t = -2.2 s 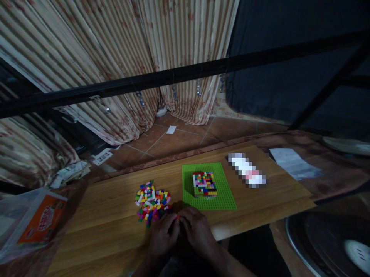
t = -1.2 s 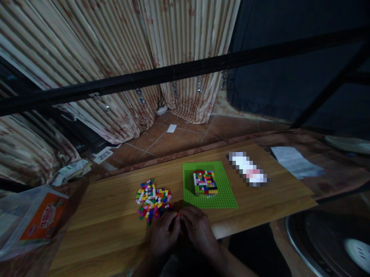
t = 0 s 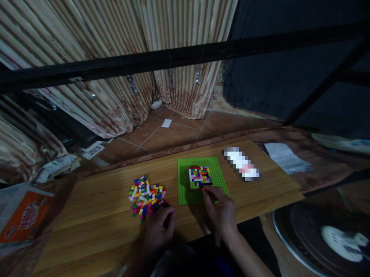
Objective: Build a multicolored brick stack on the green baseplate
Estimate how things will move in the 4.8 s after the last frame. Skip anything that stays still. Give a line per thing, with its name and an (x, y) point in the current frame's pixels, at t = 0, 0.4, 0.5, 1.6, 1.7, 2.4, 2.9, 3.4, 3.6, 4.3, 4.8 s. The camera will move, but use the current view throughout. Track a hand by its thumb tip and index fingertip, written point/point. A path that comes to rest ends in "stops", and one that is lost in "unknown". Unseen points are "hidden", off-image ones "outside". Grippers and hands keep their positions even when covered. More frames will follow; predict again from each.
green baseplate with multicolored brick stack: (202, 180) (202, 180) (202, 180) (202, 180) (202, 180) (202, 180) (202, 180) (202, 182) (201, 189) stops
small orange-red brick: (203, 189) (200, 184) (200, 184) (199, 183) (200, 183) (200, 184) (195, 159) hidden hidden hidden hidden
right hand: (206, 192)/(202, 189) (204, 188)/(199, 185) (203, 188)/(200, 184) (203, 184)/(201, 178) (203, 184)/(201, 177) (203, 186)/(203, 180) (197, 160)/(194, 160) (184, 172)/(183, 175) (181, 178)/(181, 181) (177, 173)/(182, 177) (180, 175)/(178, 178)

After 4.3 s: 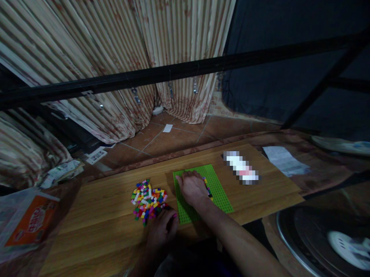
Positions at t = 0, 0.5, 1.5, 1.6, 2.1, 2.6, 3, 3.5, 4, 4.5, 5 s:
small magenta brick: (175, 216) (174, 217) (174, 218) (175, 217) (178, 219) (202, 207) (196, 214) (197, 214) (197, 214) (197, 214) (184, 224)
left hand: (176, 218)/(178, 219) (174, 218)/(178, 216) (173, 220)/(176, 227) (174, 220)/(176, 228) (174, 220)/(177, 227) (176, 219)/(178, 223) (177, 220)/(179, 222) (177, 220)/(180, 218) (181, 225)/(187, 217) (181, 224)/(186, 218) (180, 228)/(185, 222)
right hand: (178, 177)/(183, 180) (181, 178)/(179, 181) (179, 224)/(174, 220) (179, 223)/(173, 221) (182, 221)/(178, 223) (204, 211)/(201, 209) (199, 217)/(196, 215) (199, 217)/(196, 216) (199, 217)/(196, 216) (199, 217)/(196, 216) (187, 225)/(183, 228)

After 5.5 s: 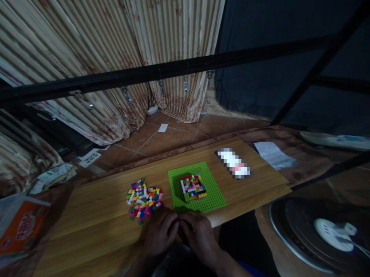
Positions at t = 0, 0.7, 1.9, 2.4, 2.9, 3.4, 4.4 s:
left hand: (176, 222)/(179, 220) (177, 220)/(177, 223) (190, 176)/(191, 178) (191, 177)/(193, 179) (191, 177)/(193, 179) (191, 175)/(193, 178) (189, 172)/(191, 174)
right hand: (182, 222)/(177, 226) (185, 224)/(177, 224) (199, 197)/(196, 178) (199, 197)/(195, 179) (194, 183)/(196, 171) (194, 183)/(196, 172) (193, 179)/(192, 175)

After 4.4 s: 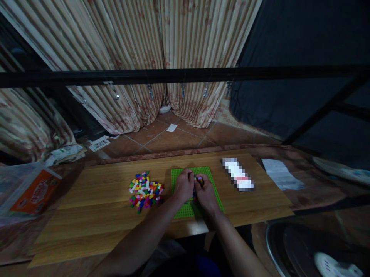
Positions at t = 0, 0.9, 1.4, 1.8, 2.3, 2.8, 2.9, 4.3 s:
left hand: (193, 173)/(194, 175) (193, 174)/(194, 176) (199, 176)/(202, 178) (199, 176)/(199, 179) (199, 180)/(198, 178) (202, 180)/(196, 180) (204, 178)/(196, 180) (161, 201)/(165, 201)
right hand: (196, 180)/(195, 177) (204, 174)/(202, 173) (206, 176)/(204, 175) (207, 177)/(205, 175) (208, 177)/(205, 175) (205, 178)/(202, 176) stops

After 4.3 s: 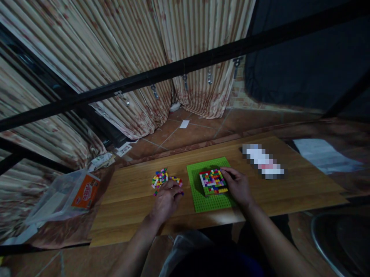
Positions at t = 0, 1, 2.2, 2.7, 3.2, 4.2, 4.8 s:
small dark brick: hidden hidden hidden (195, 179) (205, 171) (215, 166) (219, 168)
left hand: (181, 194)/(184, 194) (181, 192)/(185, 193) (182, 185)/(188, 185) (193, 182)/(197, 181) (202, 172)/(206, 171) (213, 166)/(218, 166) (217, 168)/(222, 168)

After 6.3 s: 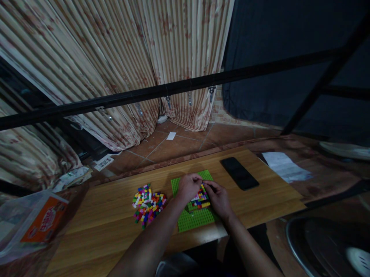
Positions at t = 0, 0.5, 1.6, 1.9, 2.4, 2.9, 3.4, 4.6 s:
left hand: (199, 181)/(204, 181) (200, 181)/(204, 181) (201, 180)/(204, 182) (202, 180)/(204, 181) (202, 180)/(204, 179) (201, 177)/(204, 178) (188, 201)/(187, 190) (189, 212)/(190, 201)
right hand: (204, 185)/(201, 184) (205, 185)/(202, 184) (205, 185)/(201, 184) (205, 185)/(201, 184) (205, 185)/(202, 184) (209, 184)/(207, 182) (215, 206)/(213, 204) (203, 206)/(202, 204)

